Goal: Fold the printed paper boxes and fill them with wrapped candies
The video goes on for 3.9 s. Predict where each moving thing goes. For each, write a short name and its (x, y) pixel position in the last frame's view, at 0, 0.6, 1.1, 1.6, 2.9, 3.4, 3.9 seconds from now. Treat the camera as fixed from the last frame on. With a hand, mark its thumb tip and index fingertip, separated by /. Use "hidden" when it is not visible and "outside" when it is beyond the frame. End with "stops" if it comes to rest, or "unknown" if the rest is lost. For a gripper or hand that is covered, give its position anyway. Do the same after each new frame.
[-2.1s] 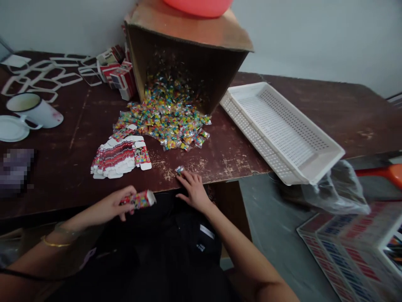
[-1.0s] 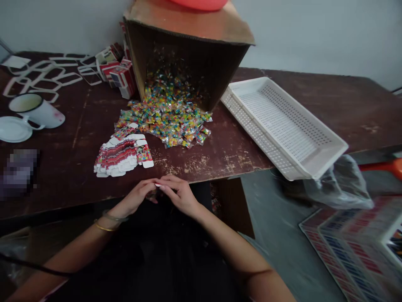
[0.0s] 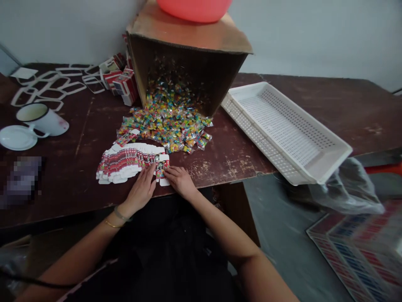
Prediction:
colorful printed paper box: (162, 170) (160, 189) (159, 207) (163, 209) (155, 240) (154, 233) hidden
left hand: (156, 181)/(158, 165) (156, 187)/(162, 181) (168, 213)/(166, 213) (165, 203)/(161, 193) (156, 230)/(168, 221) (156, 236)/(163, 215) unknown
right hand: (166, 180)/(161, 172) (170, 206)/(164, 200) (161, 207)/(161, 204) (173, 202)/(172, 194) (155, 227)/(148, 228) (163, 225)/(153, 219) (190, 171)/(193, 159)

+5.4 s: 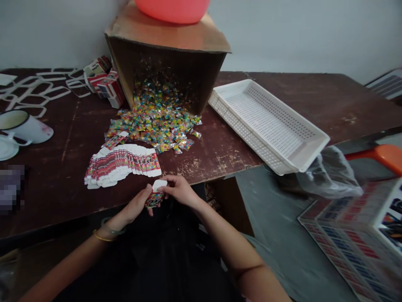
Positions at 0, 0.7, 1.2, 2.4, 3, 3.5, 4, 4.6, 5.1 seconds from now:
colorful printed paper box: hidden hidden (149, 161) (160, 211) (154, 231) (147, 231) (132, 219) (150, 194) (147, 200)
small wrapped candy: hidden hidden hidden hidden hidden hidden (181, 149) (158, 185) hidden
left hand: (156, 187)/(164, 195) (160, 198)/(166, 195) (141, 182)/(144, 182) (160, 207)/(155, 192) (155, 223)/(158, 209) (150, 236)/(159, 212) (131, 222)/(132, 219) (154, 202)/(156, 188) (144, 187)/(156, 199)
right hand: (157, 190)/(156, 185) (161, 195)/(155, 188) (155, 176)/(152, 167) (166, 201)/(167, 194) (155, 225)/(151, 226) (151, 243)/(143, 236) (170, 173)/(172, 158) (159, 185)/(157, 182) (159, 187)/(155, 179)

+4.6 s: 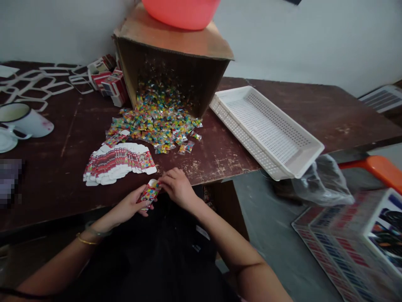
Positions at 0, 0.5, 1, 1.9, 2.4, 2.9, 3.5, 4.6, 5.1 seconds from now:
colorful printed paper box: hidden hidden hidden (147, 160) (137, 191) (141, 199) (143, 208) (145, 240) (145, 238)
left hand: (153, 201)/(155, 188) (144, 186)/(155, 198) (146, 189)/(155, 192) (142, 177)/(143, 179) (144, 192)/(146, 186) (150, 198)/(148, 193) (152, 205)/(149, 204) (146, 223)/(149, 212) (146, 234)/(154, 213)
right hand: (159, 184)/(157, 182) (159, 187)/(155, 179) (150, 188)/(146, 185) (165, 183)/(161, 173) (138, 205)/(134, 196) (145, 194)/(143, 184) (143, 201)/(144, 197) (149, 226)/(142, 223) (149, 236)/(141, 231)

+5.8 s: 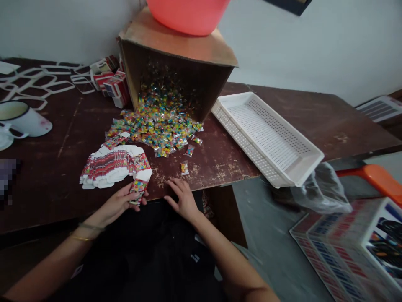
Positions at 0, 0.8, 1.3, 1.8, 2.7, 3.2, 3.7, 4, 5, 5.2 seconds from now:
colorful printed paper box: (139, 189) (150, 205) (147, 203) (146, 202) (143, 206) (211, 210) hidden hidden hidden hidden
colorful printed paper box: hidden hidden hidden hidden (141, 163) (141, 163) (137, 162) (138, 197) (151, 231) (144, 234)
yellow wrapped candy: (184, 169) (157, 191) hidden hidden hidden hidden hidden hidden hidden hidden
left hand: (142, 194)/(145, 187) (158, 207)/(158, 203) (147, 191)/(156, 197) (149, 195)/(155, 196) (146, 202)/(151, 195) (144, 176)/(146, 172) (131, 186)/(136, 188) (146, 198)/(148, 194) (147, 231)/(151, 225) (143, 228)/(141, 229)
right hand: (166, 194)/(169, 176) (156, 192)/(153, 183) (157, 198)/(156, 191) (148, 197)/(143, 193) (148, 194)/(143, 191) (205, 194)/(201, 191) (141, 173)/(140, 172) (138, 201)/(136, 194) (151, 229)/(151, 223) (143, 228)/(141, 225)

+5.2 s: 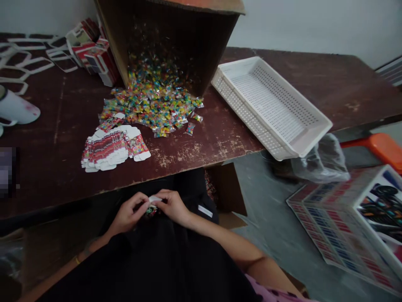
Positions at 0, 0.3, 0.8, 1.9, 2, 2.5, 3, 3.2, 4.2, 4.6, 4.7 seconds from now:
colorful printed paper box: (151, 208) (135, 215) (136, 216) (129, 177) (129, 174) (159, 172) (153, 184) (149, 186) (148, 182) (160, 183) (164, 184)
red and blue wrapped candy: (190, 128) (190, 128) (190, 128) (191, 128) (189, 129) (170, 159) hidden hidden hidden hidden hidden
left hand: (150, 203)/(148, 205) (136, 203)/(142, 192) (138, 210)/(145, 193) unknown
right hand: (150, 204)/(148, 201) (138, 203)/(134, 200) (142, 212)/(133, 205) (190, 135)/(190, 126) (185, 144)/(186, 131) (171, 161)/(169, 160) (161, 171)/(158, 170) (158, 176)/(153, 174) (154, 169)/(150, 168) (165, 176)/(161, 169) (179, 176)/(175, 171)

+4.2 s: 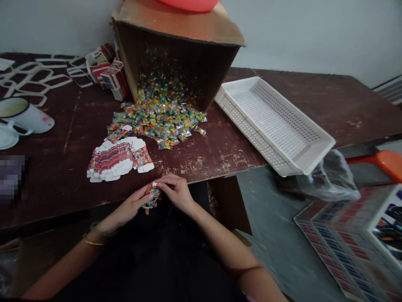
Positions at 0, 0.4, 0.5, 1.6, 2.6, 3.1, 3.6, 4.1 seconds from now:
colorful printed paper box: (151, 196) (163, 198) (167, 200) hidden hidden hidden hidden hidden
colorful printed paper box: (143, 157) (143, 157) (143, 157) (144, 194) (158, 228) (155, 231) (151, 225) (135, 192)
yellowish wrapped candy: (201, 131) (201, 131) (201, 131) (201, 131) (201, 131) (201, 131) (201, 131) (183, 158)
left hand: (155, 194)/(160, 186) (165, 190)/(171, 185) (169, 193)/(175, 186) (155, 193)/(154, 192) (156, 223)/(158, 218) (154, 224)/(161, 208) (152, 229)/(161, 206) (138, 197)/(143, 188)
right hand: (158, 183)/(154, 182) (168, 190)/(164, 183) (182, 190)/(178, 185) (147, 190)/(145, 183) (161, 220)/(159, 214) (155, 218)/(150, 216) (163, 209)/(156, 208) (180, 173)/(184, 155)

